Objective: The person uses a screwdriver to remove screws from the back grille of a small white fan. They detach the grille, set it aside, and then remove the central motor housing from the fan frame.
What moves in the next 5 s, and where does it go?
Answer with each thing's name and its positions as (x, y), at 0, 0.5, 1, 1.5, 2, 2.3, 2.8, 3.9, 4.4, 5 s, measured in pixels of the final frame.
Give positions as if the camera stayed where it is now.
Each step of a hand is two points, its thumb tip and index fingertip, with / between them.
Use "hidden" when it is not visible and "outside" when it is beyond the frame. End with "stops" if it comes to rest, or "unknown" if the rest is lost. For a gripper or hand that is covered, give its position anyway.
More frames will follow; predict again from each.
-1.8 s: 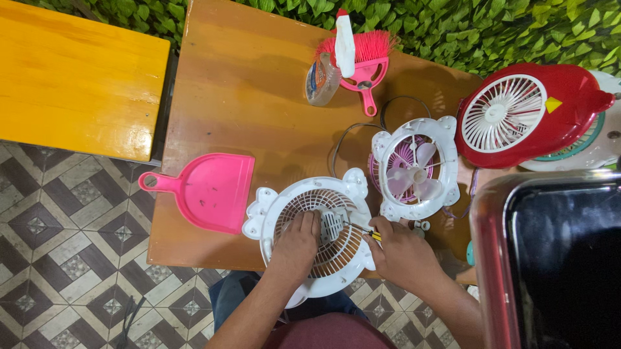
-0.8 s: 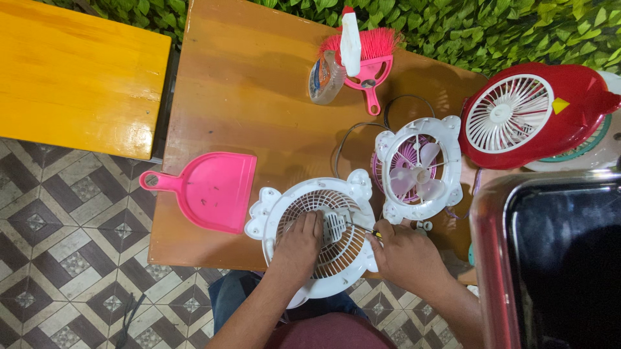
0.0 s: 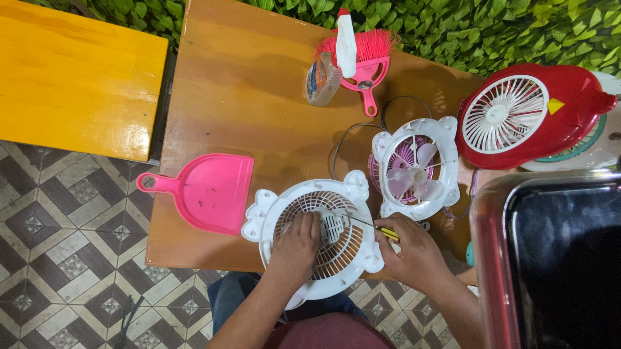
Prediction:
yellow and black screwdriver: (380, 230) (373, 228) (370, 229) (369, 225) (368, 226) (364, 223) (359, 221) (365, 224) (365, 222) (361, 224)
right hand: (378, 238)/(378, 225) (371, 236)/(373, 223) (368, 236)/(372, 226) (368, 233)/(379, 227) (366, 230)/(380, 229) (366, 231)/(369, 223) (368, 234)/(367, 221) (364, 230)/(374, 224) (361, 234)/(369, 218) (364, 230)/(367, 227)

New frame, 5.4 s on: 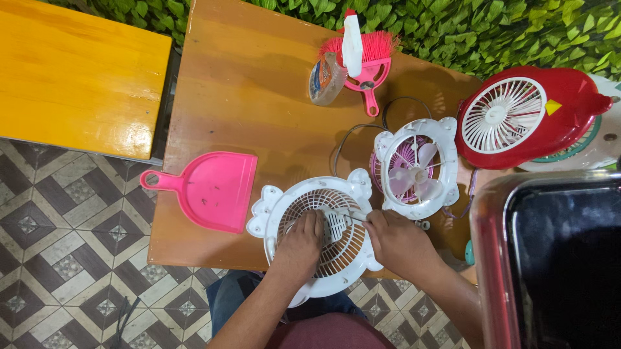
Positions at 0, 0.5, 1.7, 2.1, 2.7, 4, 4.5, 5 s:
yellow and black screwdriver: (364, 222) (370, 219) (368, 218) (369, 219) (369, 220) (364, 253) (353, 252) (351, 250)
left hand: (311, 244)/(316, 211) (307, 245)/(305, 209) (299, 251)/(297, 223) (302, 250)/(297, 217) (313, 240)/(312, 212) stops
right hand: (366, 227)/(372, 222) (364, 223)/(373, 213) (369, 225)/(369, 214) (366, 224)/(375, 216) (367, 225)/(371, 215) (365, 257)/(367, 245) (355, 259)/(356, 246) (352, 260)/(353, 245)

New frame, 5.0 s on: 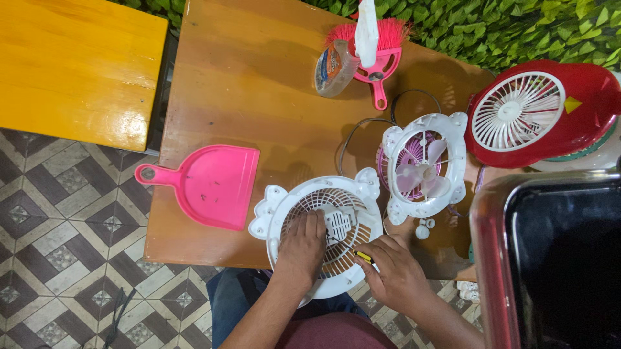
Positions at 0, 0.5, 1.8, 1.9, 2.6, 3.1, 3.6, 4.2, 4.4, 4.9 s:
white fan back grille with motor housing: (324, 236) (325, 236) (323, 232) (322, 233) (317, 228) (321, 220) (327, 223) (323, 222) stops
right hand: (357, 263)/(359, 248) (359, 264)/(357, 249) (367, 268)/(358, 253) (368, 271)/(355, 254) (354, 258)/(347, 241) (355, 250)/(358, 238) (355, 262)/(363, 251) (350, 258)/(359, 235) (346, 242)/(360, 225) (351, 254)/(355, 240)

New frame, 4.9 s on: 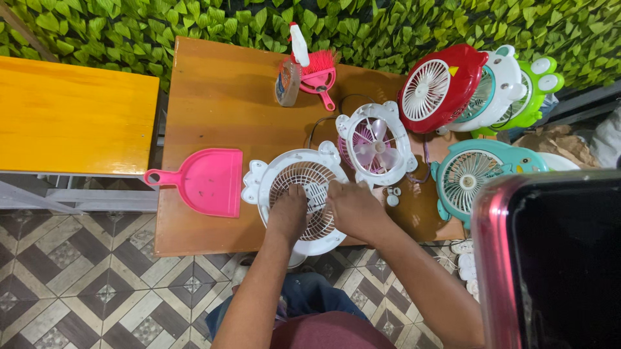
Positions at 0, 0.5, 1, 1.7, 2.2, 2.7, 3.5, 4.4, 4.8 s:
left hand: (310, 217)/(298, 193) (311, 216)/(298, 192) (313, 218)/(299, 189) (287, 240)/(285, 256) (283, 241)/(284, 256) (285, 242)/(285, 255) (285, 241)/(286, 258) (289, 246)/(278, 263) (311, 229)/(296, 191)
right hand: (330, 204)/(331, 193) (323, 205)/(330, 189) (322, 203)/(333, 189) (330, 201)/(335, 195) (328, 208)/(333, 194) (336, 209)/(344, 200) (328, 212)/(334, 198) (334, 217)/(344, 213) (330, 221)/(339, 204)

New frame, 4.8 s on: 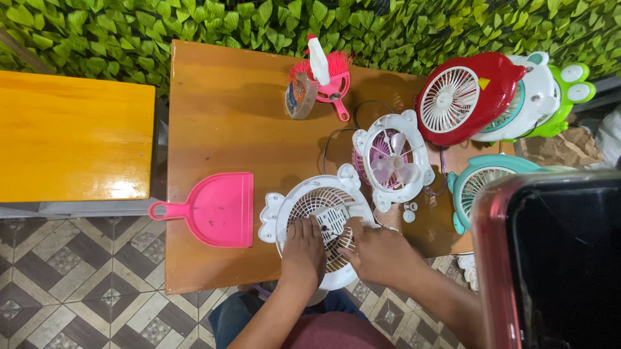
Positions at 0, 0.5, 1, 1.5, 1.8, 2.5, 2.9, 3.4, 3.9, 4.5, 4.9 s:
yellow and black screwdriver: (359, 230) (369, 224) (360, 220) (352, 223) (347, 221) hidden hidden hidden hidden hidden hidden
left hand: (327, 252)/(311, 212) (313, 246)/(309, 217) (311, 252)/(307, 220) (312, 250)/(308, 220) (312, 248)/(307, 219) (311, 247)/(307, 218) (311, 246)/(307, 220) (310, 245)/(307, 223) stops
right hand: (350, 249)/(358, 228) (365, 231)/(365, 221) (357, 227)/(357, 214) (349, 230)/(351, 218) (349, 228)/(351, 221) (360, 238)/(348, 222) (357, 234)/(342, 224) (357, 226)/(351, 214) (346, 228)/(348, 215) (352, 227)/(345, 218) (347, 223)/(355, 208)

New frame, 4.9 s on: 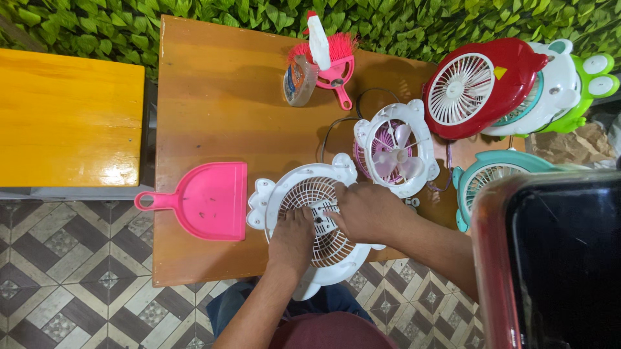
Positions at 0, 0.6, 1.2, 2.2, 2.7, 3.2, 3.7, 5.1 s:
left hand: (303, 235)/(301, 217) (324, 241)/(299, 219) (324, 238)/(300, 218) stops
right hand: (340, 217)/(349, 202) (329, 215)/(346, 203) (328, 214)/(330, 204) (338, 212)/(347, 202) (330, 211)/(340, 205) (335, 212)/(343, 206) (336, 209)/(337, 202) (417, 230)/(418, 223)

